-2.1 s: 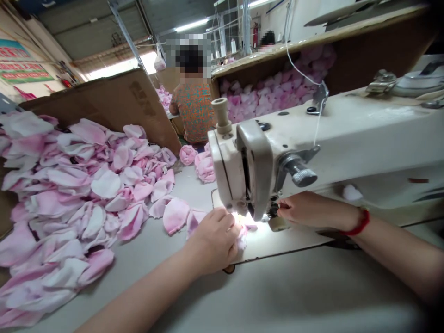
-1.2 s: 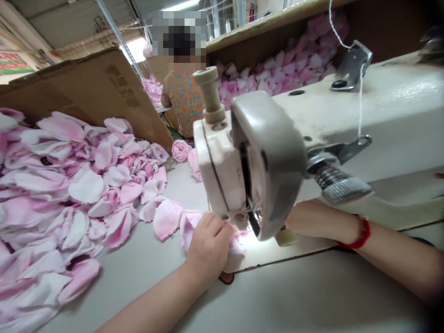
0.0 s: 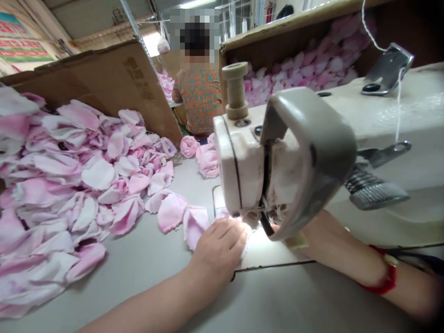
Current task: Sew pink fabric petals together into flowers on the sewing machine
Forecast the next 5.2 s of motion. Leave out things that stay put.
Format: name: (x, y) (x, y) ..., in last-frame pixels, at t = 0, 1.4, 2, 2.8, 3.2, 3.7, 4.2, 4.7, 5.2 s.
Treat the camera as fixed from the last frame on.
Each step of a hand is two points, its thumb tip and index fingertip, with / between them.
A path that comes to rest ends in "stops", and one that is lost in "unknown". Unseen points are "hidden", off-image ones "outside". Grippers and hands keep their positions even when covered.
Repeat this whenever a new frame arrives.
pink fabric flower: (237, 233) (234, 228) (238, 231) (235, 231) (240, 238) (234, 240) (242, 242) (247, 242) (245, 239)
metal tweezers: hidden hidden (257, 243) (265, 271) (263, 272) hidden hidden hidden hidden
left hand: (242, 244)/(251, 233) (240, 236)/(247, 228) (239, 237)/(243, 238) (234, 231)/(235, 228) (236, 232)/(239, 233) (222, 225)/(228, 236) (237, 234)/(241, 239) (232, 236)/(243, 241) (237, 237)/(247, 232)

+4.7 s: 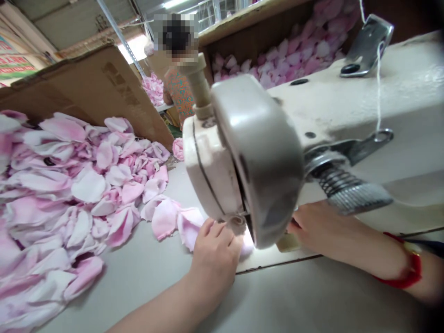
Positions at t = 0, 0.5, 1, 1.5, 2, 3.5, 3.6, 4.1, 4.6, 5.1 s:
pink fabric flower: (244, 243) (241, 241) (234, 225) (231, 224) (234, 234) (246, 242) (245, 241) (238, 230) (230, 222) (227, 217)
metal tweezers: hidden hidden hidden (267, 239) (261, 272) (267, 284) (264, 285) hidden hidden hidden
left hand: (229, 239)/(240, 243) (233, 240)/(244, 233) (234, 234)/(238, 230) (230, 237)/(236, 234) (226, 236)/(230, 235) (243, 244)/(245, 238) (242, 244)/(243, 244) (235, 237)/(243, 234) (232, 233)/(238, 233) (234, 234)/(239, 232)

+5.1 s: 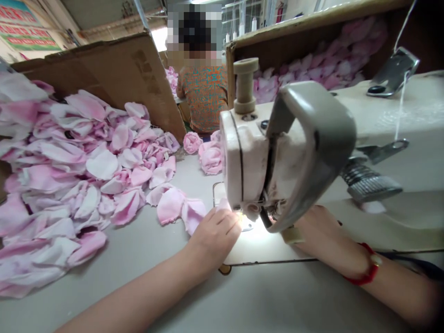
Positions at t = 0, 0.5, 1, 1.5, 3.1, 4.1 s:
pink fabric flower: (230, 211) (236, 215) (238, 223) (230, 220) (241, 229) (238, 228)
metal tweezers: hidden hidden (414, 216) (311, 241) (296, 228) hidden
left hand: (236, 227)/(240, 227) (234, 238)/(246, 226) (242, 262)/(259, 251) (279, 233)/(291, 233) (233, 247)/(244, 247) (231, 219)/(234, 228)
right hand: (275, 217)/(276, 221) (286, 213)/(286, 215) (433, 228)/(438, 236) (337, 250)/(333, 252) (294, 227)/(300, 239) (273, 223)/(273, 232)

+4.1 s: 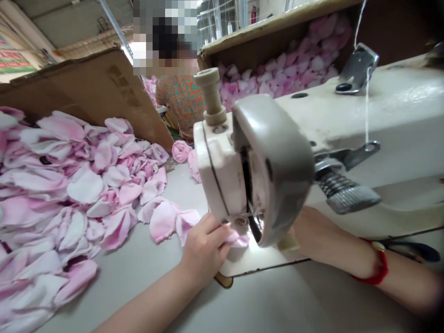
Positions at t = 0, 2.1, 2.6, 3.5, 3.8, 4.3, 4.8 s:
pink fabric flower: (236, 238) (231, 222) (231, 226) (227, 224) (230, 230) (233, 243) (237, 244)
metal tweezers: hidden hidden hidden hidden (248, 236) (252, 251) (260, 287)
left hand: (227, 229)/(231, 238) (237, 234)/(239, 237) (235, 237)/(242, 235) (236, 240)/(239, 242) (220, 233)/(226, 236) (225, 245)/(229, 249) (231, 243)/(240, 240)
right hand: (270, 227)/(271, 237) (270, 221)/(268, 225) (273, 226)/(275, 232) (275, 217)/(282, 229) (264, 235)/(267, 240) (260, 255)/(261, 255) (256, 269)/(239, 253)

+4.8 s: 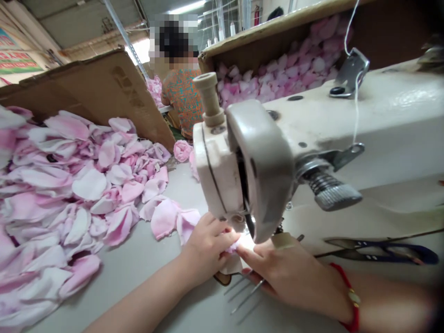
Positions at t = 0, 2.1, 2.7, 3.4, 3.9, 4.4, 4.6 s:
pink fabric flower: (236, 242) (223, 227) (234, 234) (235, 230) (242, 238) (231, 225) (227, 220)
metal tweezers: (257, 284) hidden (256, 298) (260, 272) (262, 259) (262, 251) (262, 247)
left hand: (229, 241)/(239, 238) (216, 219)/(221, 226) (237, 247)/(242, 241) (236, 239)/(240, 235) (234, 236)/(235, 241) (231, 239)/(239, 232) (229, 239)/(237, 235)

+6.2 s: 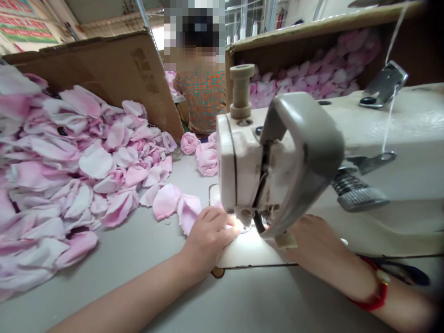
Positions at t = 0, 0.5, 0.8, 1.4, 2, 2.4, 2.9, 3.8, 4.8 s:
pink fabric flower: (229, 220) (227, 219) (224, 214) (223, 217) (221, 209) (220, 208) (221, 207) (182, 258) (192, 186)
metal tweezers: hidden hidden hidden hidden hidden (265, 235) (262, 236) (240, 316) (229, 297)
left hand: (232, 231)/(242, 234) (230, 237)/(243, 235) (233, 239)/(243, 238) (230, 238)/(241, 232) (230, 228)/(233, 230) (231, 230)/(237, 226) (230, 229)/(235, 230) (154, 259)/(156, 241) (130, 217)/(133, 216)
right hand: (269, 230)/(273, 237) (271, 225)/(272, 231) (270, 225)/(275, 233) (269, 229)/(273, 236) (273, 221)/(280, 233) (273, 229)/(281, 230) (280, 229)/(287, 239) (246, 295)/(242, 304) unknown

